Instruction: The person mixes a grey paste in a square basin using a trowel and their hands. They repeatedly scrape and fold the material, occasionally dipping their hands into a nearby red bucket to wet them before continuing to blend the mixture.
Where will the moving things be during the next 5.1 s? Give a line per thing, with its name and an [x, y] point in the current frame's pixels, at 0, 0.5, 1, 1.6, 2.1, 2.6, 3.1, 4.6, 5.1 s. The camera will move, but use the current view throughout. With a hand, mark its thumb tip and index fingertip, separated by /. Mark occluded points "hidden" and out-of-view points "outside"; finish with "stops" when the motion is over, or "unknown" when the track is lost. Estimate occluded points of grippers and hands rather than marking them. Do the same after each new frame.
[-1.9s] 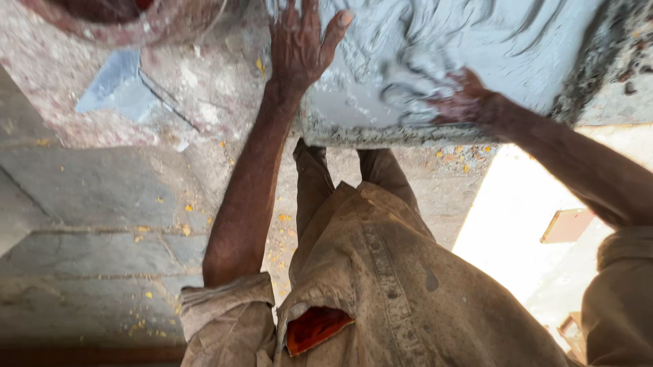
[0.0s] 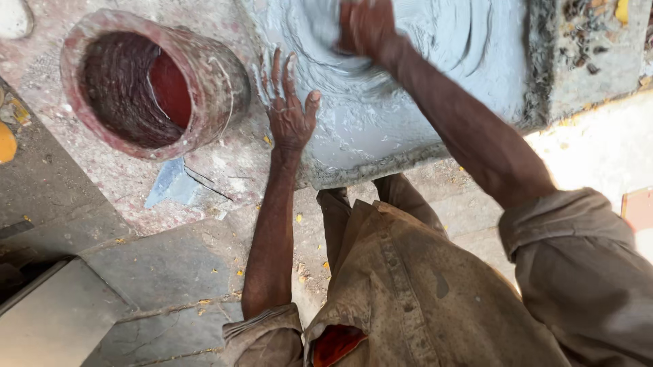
T-shaped metal trowel: [175, 183] [175, 183] [175, 183] [175, 183] [175, 183] [175, 183] [175, 183] [146, 257] [182, 277]
left hand: [319, 88]/[289, 54] [315, 92]/[287, 57] [314, 91]/[292, 57] [319, 89]/[293, 55] [323, 82]/[291, 48] [335, 77]/[288, 49] [233, 182]/[197, 202] [162, 255]/[152, 232] [210, 304]/[209, 268]

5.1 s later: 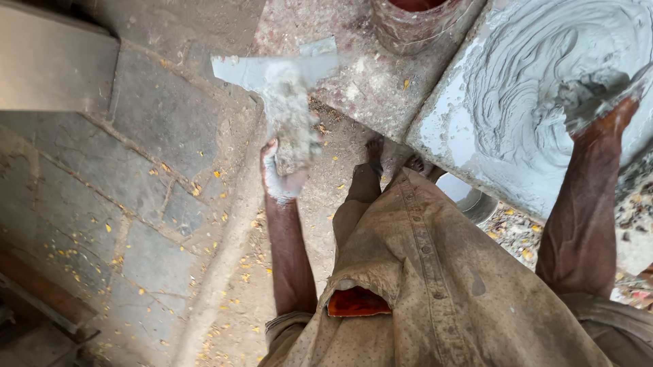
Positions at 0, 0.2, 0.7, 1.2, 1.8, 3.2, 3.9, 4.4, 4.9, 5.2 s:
T-shaped metal trowel: [286, 102] [227, 104] [232, 68] [250, 87] [246, 122] [272, 133] [319, 122] [392, 123] [320, 158] [370, 149]
left hand: [270, 140]/[279, 124] [245, 133]/[227, 122] [249, 62]/[224, 64] [264, 93]/[248, 90] [235, 150]/[253, 134] [267, 147]/[275, 138] [320, 181]/[307, 161] [361, 158]/[369, 132] [320, 150]/[325, 149] [365, 135]/[385, 138]
right hand: [645, 74]/[611, 70] [636, 78]/[600, 76] [595, 114]/[567, 114] [570, 107]/[543, 110] [596, 92]/[563, 87] [586, 101]/[568, 101] [631, 65]/[603, 64] outside/[629, 71] [612, 99]/[587, 98] [621, 121]/[598, 120]

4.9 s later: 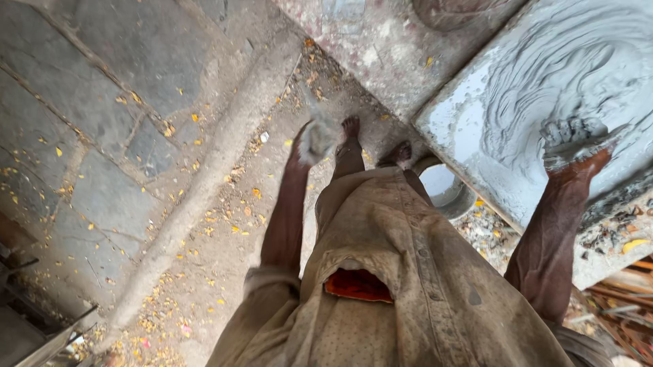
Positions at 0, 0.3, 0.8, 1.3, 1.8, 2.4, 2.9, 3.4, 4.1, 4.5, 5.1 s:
T-shaped metal trowel: [317, 122] [371, 126] [375, 129] [345, 116] [459, 126] [524, 169] [515, 171] [527, 170] [535, 171] [536, 176] [559, 163]
left hand: [319, 115]/[324, 115] [369, 109]/[388, 117] [368, 122]/[391, 130] [318, 132]/[338, 128] [430, 146]/[439, 127] [495, 180]/[507, 159] [488, 174]/[500, 158] [503, 161]/[515, 155] [510, 160]/[526, 156] [510, 164]/[529, 161] [525, 150]/[543, 142]
right hand: [611, 127]/[587, 121] [611, 151]/[589, 145] [603, 157]/[580, 151] [609, 144]/[583, 137] outside/[620, 114] outside/[637, 103] [647, 161]/[595, 94] outside/[599, 90] outside/[618, 104] outside/[623, 117] [635, 222]/[607, 144]

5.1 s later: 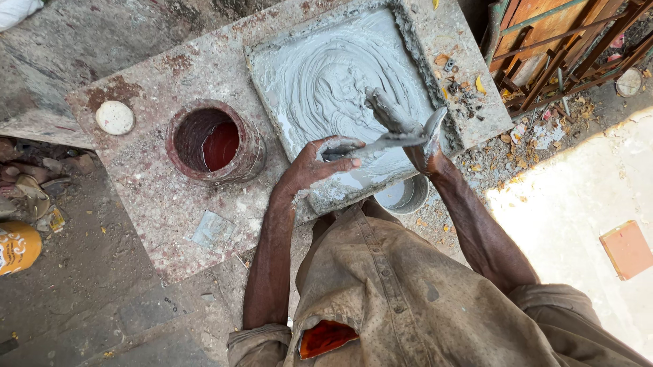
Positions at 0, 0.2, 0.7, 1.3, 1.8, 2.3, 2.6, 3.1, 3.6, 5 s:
T-shaped metal trowel: [377, 145] [367, 139] [348, 121] [366, 156] [346, 144] [361, 152] [352, 149] [343, 144] [358, 156] [316, 133]
left hand: [358, 165]/[359, 147] [351, 160]/[352, 143] [333, 138]/[334, 125] [351, 176]/[352, 162] [333, 162]/[335, 149] [349, 171]/[352, 153] [345, 167]/[346, 150] [333, 170]/[330, 152] [341, 182]/[340, 165] [317, 170]/[301, 148]
right hand: [439, 118]/[380, 102] [433, 119]/[381, 103] [408, 117]/[376, 110] [418, 75]/[372, 70] [414, 93]/[373, 83] [437, 64]/[386, 55] [426, 76]/[373, 74] [433, 114]/[389, 122] [405, 141]/[387, 154] [389, 72]/[353, 82]

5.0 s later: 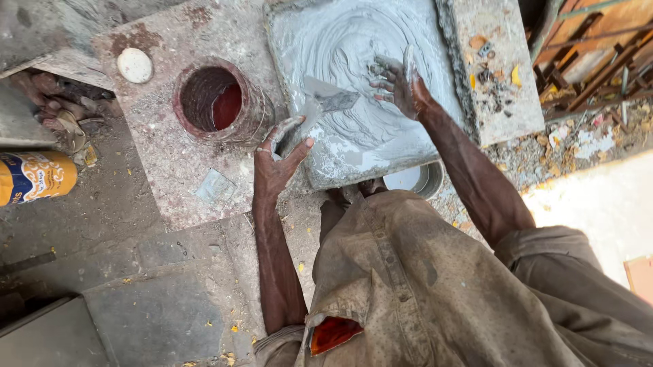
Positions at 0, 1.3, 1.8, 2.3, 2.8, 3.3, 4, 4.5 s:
T-shaped metal trowel: [318, 105] [388, 131] [388, 127] [393, 160] [396, 104] [397, 138] [422, 120] [387, 121]
left hand: [313, 143]/[301, 119] [337, 152]/[360, 149] [314, 133]/[356, 134] [329, 170]/[360, 163] [312, 84]/[363, 106] [337, 141]/[365, 147] [375, 149]/[393, 128] [364, 152]/[362, 120]
right hand: [410, 48]/[373, 56] [440, 67]/[401, 66] [428, 97]/[395, 94] [429, 96]/[390, 95] [441, 104]/[402, 99] [449, 100]/[404, 95] [450, 62]/[413, 68] [464, 38]/[424, 6]

